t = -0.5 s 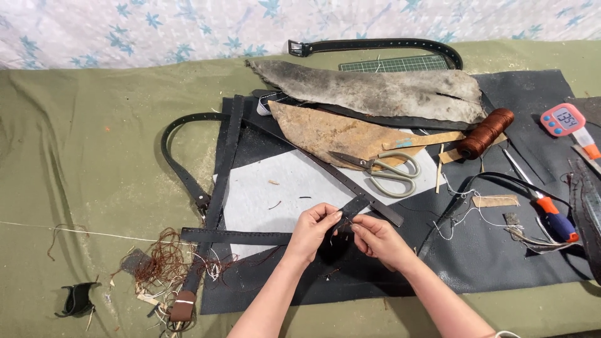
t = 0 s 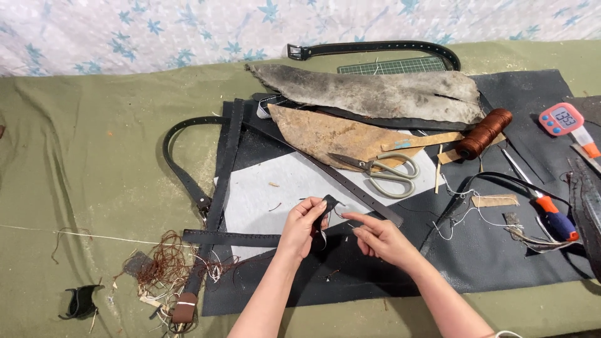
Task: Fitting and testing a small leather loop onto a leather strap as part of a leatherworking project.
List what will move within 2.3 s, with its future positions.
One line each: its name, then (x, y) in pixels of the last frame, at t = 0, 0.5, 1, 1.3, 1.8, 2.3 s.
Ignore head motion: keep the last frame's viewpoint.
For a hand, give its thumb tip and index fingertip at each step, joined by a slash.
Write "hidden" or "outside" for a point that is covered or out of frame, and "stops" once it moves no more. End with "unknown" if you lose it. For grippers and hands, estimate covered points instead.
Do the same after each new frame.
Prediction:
small black leather strip: (321, 218) (336, 224) (324, 208) (329, 207) (296, 194) (316, 198)
sewing needle with brown thread: (351, 225) (347, 224) (343, 223) (346, 217) (422, 213) (395, 203)
left hand: (327, 203)/(328, 206) (338, 210)/(343, 210) (326, 199)/(325, 202) (331, 201)/(331, 204) (289, 190)/(296, 191) (317, 199)/(318, 201)
right hand: (356, 230)/(343, 217) (349, 222)/(348, 221) (346, 228)/(346, 218) (349, 217)/(350, 219) (508, 203)/(468, 235) (396, 206)/(389, 200)

